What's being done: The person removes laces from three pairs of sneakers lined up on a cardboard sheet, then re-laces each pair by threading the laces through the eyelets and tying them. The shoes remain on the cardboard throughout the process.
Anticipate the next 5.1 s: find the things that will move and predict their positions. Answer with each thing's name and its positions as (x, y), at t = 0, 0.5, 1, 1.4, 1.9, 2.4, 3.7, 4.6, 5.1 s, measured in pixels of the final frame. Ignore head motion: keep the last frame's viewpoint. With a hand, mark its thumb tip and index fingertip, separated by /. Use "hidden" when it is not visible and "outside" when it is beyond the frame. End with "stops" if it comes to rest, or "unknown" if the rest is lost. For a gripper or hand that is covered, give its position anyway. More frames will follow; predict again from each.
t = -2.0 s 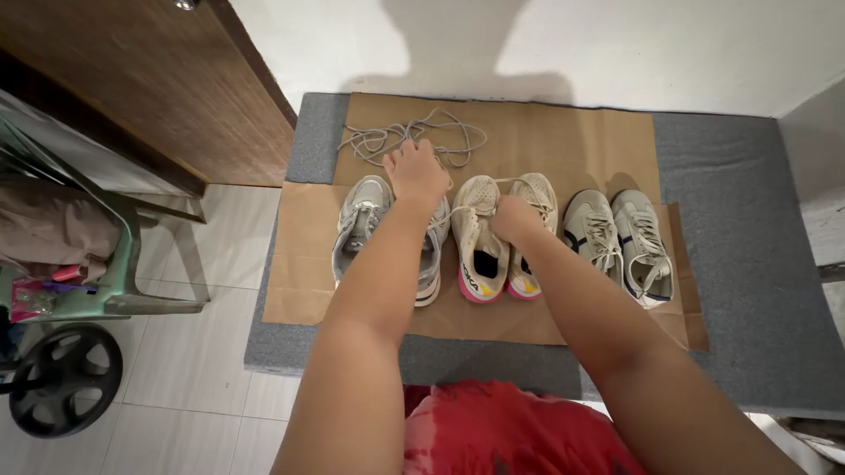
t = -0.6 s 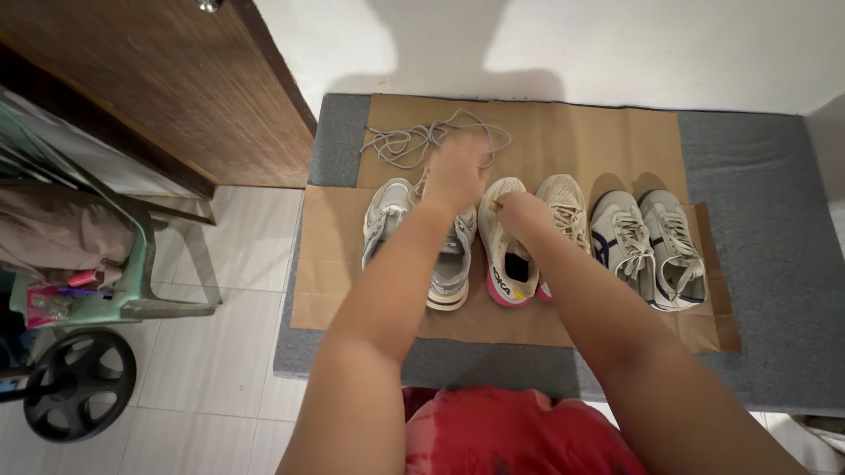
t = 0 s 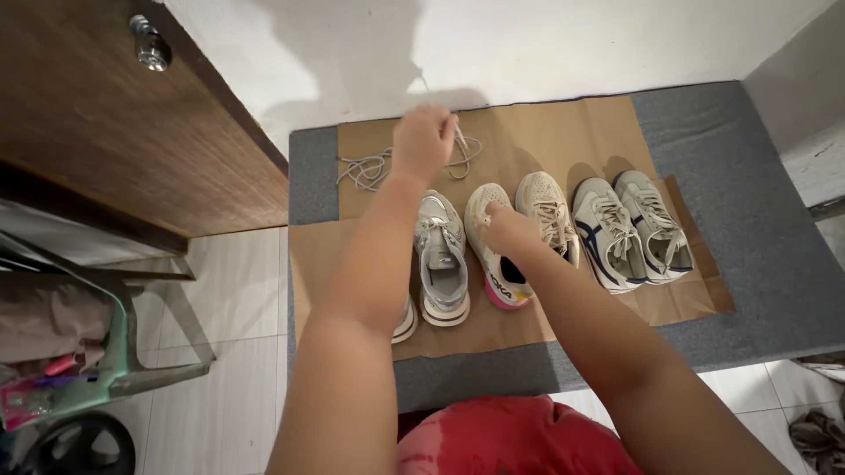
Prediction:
cream shoelace: (459, 142) (428, 174) (510, 99) (504, 50) (504, 23) (460, 137) (514, 175) stops
cream shoelace: (551, 222) (551, 222) (551, 222) (551, 222) hidden hidden (557, 234) (565, 209) (543, 229)
bunch of grey shoelaces: (378, 168) (378, 168) (378, 168) (378, 168) (378, 168) (373, 146) (404, 173) stops
cream sneaker with pink heel: (548, 224) (548, 224) (548, 224) (548, 224) (548, 224) (548, 224) (545, 258) (544, 246) (543, 241)
left hand: (453, 120)/(446, 128) (430, 194)/(414, 196) (513, 76)/(513, 99) (479, 69)/(476, 66) (455, 160)/(454, 161) (418, 158)/(411, 157) (588, 167)/(578, 163) (550, 202)/(547, 211) (480, 138)/(482, 165)
right hand: (477, 225)/(490, 209) (472, 227)/(483, 213) (482, 138)/(486, 103) (497, 105)/(489, 100) (490, 73)/(484, 68) (464, 141)/(474, 141) (546, 241)/(549, 232) (592, 195)/(619, 165) (542, 239)/(538, 232)

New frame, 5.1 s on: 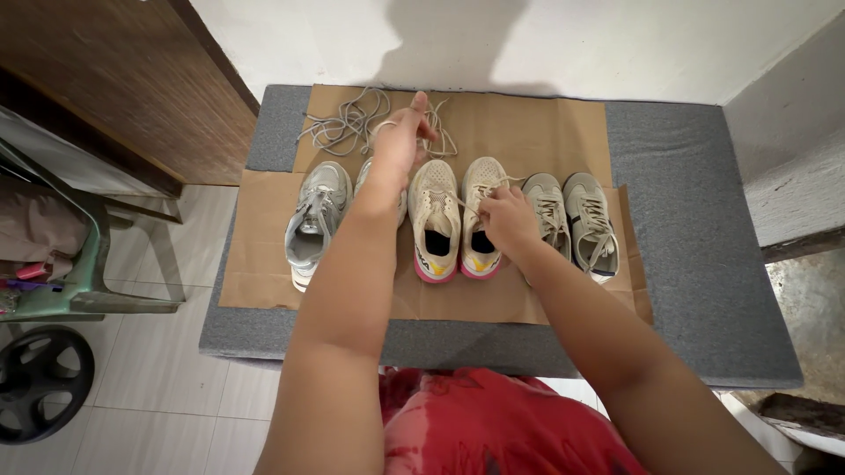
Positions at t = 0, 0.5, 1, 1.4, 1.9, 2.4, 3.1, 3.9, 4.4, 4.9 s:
cream shoelace: (475, 203) (486, 199) (482, 202) (483, 196) (479, 198) (478, 198) (480, 197) (494, 186) (494, 210) (481, 208)
left hand: (420, 98)/(425, 129) (480, 222)/(472, 217) (479, 207)/(471, 210) (457, 200)/(458, 194) (459, 167)/(458, 165) (433, 178)/(429, 171) (467, 171)/(465, 167) (492, 221)/(489, 220) (493, 210)/(488, 211) (472, 175)/(467, 157)
right hand: (484, 219)/(481, 211) (487, 219)/(486, 210) (494, 236)/(482, 207) (498, 237)/(483, 211) (497, 240)/(485, 212) (495, 239)/(483, 211) (495, 239)/(479, 217) (490, 235)/(497, 228) stops

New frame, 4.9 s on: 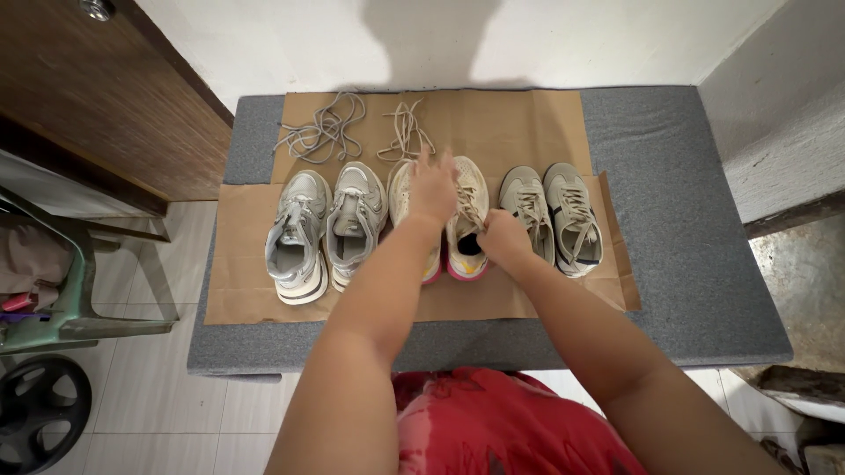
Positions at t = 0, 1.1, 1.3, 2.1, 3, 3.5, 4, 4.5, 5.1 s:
cream shoelace: (466, 202) (485, 197) (475, 207) (478, 194) (472, 206) (474, 205) (474, 204) (491, 204) (468, 198)
left hand: (454, 169)/(447, 150) (488, 227)/(480, 213) (483, 193)/(481, 187) (475, 209)/(480, 205) (469, 181)/(476, 181) (480, 183)/(480, 180) (481, 184)/(474, 178) (489, 230)/(482, 196) (461, 192)/(448, 188)
right hand: (483, 232)/(487, 225) (497, 182)/(496, 182) (497, 207)/(492, 212) (486, 211)/(489, 202) (478, 226)/(489, 221) (474, 227)/(487, 222) (484, 210)/(484, 205) (499, 158)/(501, 161) (480, 215)/(485, 210)

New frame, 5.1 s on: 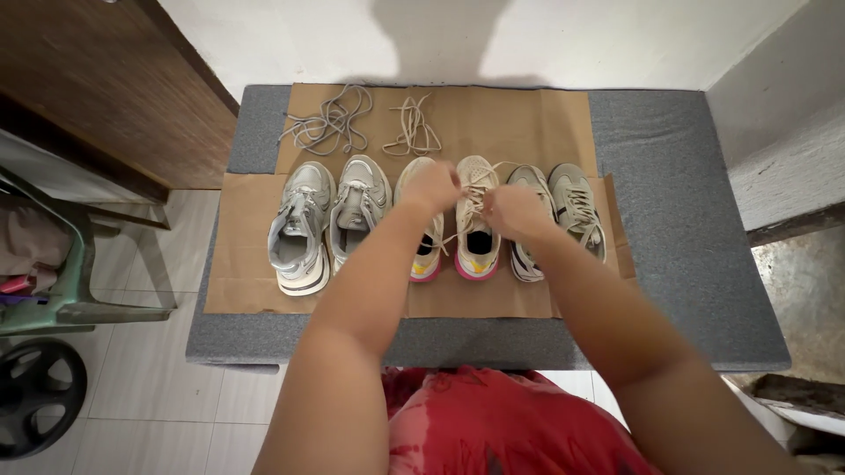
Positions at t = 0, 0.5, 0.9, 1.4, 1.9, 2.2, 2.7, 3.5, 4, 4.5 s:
cream shoelace: (474, 198) (471, 202) (465, 196) (469, 197) (470, 196) (481, 194) (480, 195) (487, 195) (482, 189) (485, 178)
left hand: (467, 192)/(454, 188) (470, 192)/(462, 199) (411, 166)/(408, 158) (415, 183)/(406, 175) (423, 178)/(415, 169) (470, 203)/(464, 197) (466, 214)/(470, 204) (476, 207)/(482, 201) (478, 188)/(469, 191) (497, 222)/(481, 209)
right hand: (485, 215)/(490, 210) (493, 213)/(487, 211) (494, 213)/(487, 213) (489, 215)/(489, 212) (488, 217)/(486, 215) (489, 217)/(495, 209) (494, 218)/(497, 216) (487, 226)/(491, 220) (485, 213)/(486, 205) (496, 169)/(495, 169)

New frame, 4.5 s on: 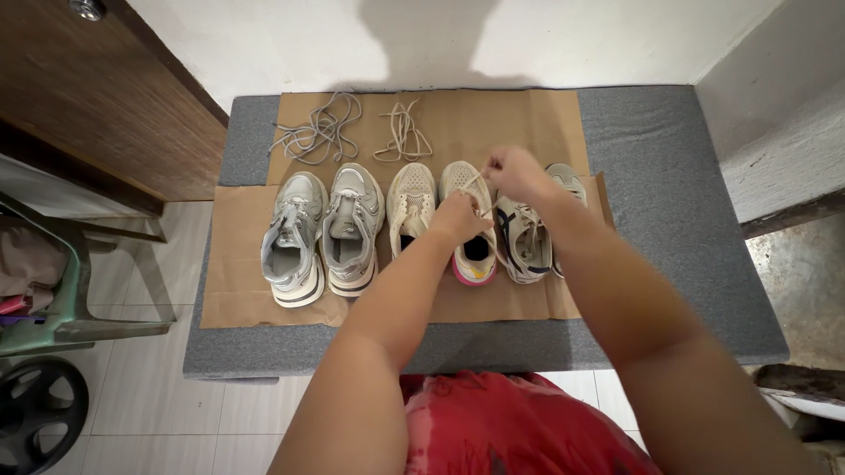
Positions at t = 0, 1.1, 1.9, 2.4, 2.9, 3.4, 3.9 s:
cream shoelace: (478, 182) (482, 185) (482, 192) (492, 177) (476, 196) (462, 196) (429, 189)
left hand: (491, 226)/(475, 213) (479, 167)/(482, 169) (487, 221)/(479, 198) (485, 221)/(483, 202) (466, 219)/(460, 216) (465, 182)/(450, 172) (351, 135)/(353, 132)
right hand: (488, 173)/(488, 173) (487, 225)/(509, 182) (496, 177)/(491, 181) (505, 120)/(503, 127) (479, 221)/(478, 218) (480, 224)/(470, 215) (482, 221)/(475, 211)

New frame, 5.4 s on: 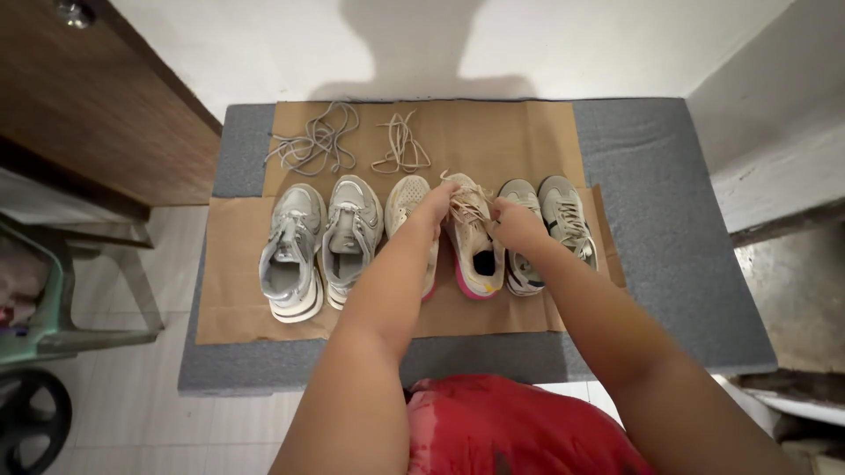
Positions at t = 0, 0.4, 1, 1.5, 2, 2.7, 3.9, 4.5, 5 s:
cream shoelace: (467, 205) (480, 196) (463, 205) (473, 198) (454, 201) (466, 200) (447, 200) (445, 196) (458, 194)
left hand: (459, 185)/(458, 194) (473, 214)/(480, 205) (426, 182)/(419, 175) (474, 223)/(468, 222) (380, 142)/(376, 145) (488, 231)/(476, 220) (462, 229)/(454, 215) (449, 230)/(446, 214) (456, 213)/(458, 212)
right hand: (490, 225)/(494, 215) (486, 228)/(490, 227) (487, 228)/(489, 224) (483, 229)/(484, 223) (492, 226)/(491, 221) (474, 209)/(472, 208) (468, 227)/(461, 219) (468, 224)/(463, 219) (484, 197)/(495, 192)

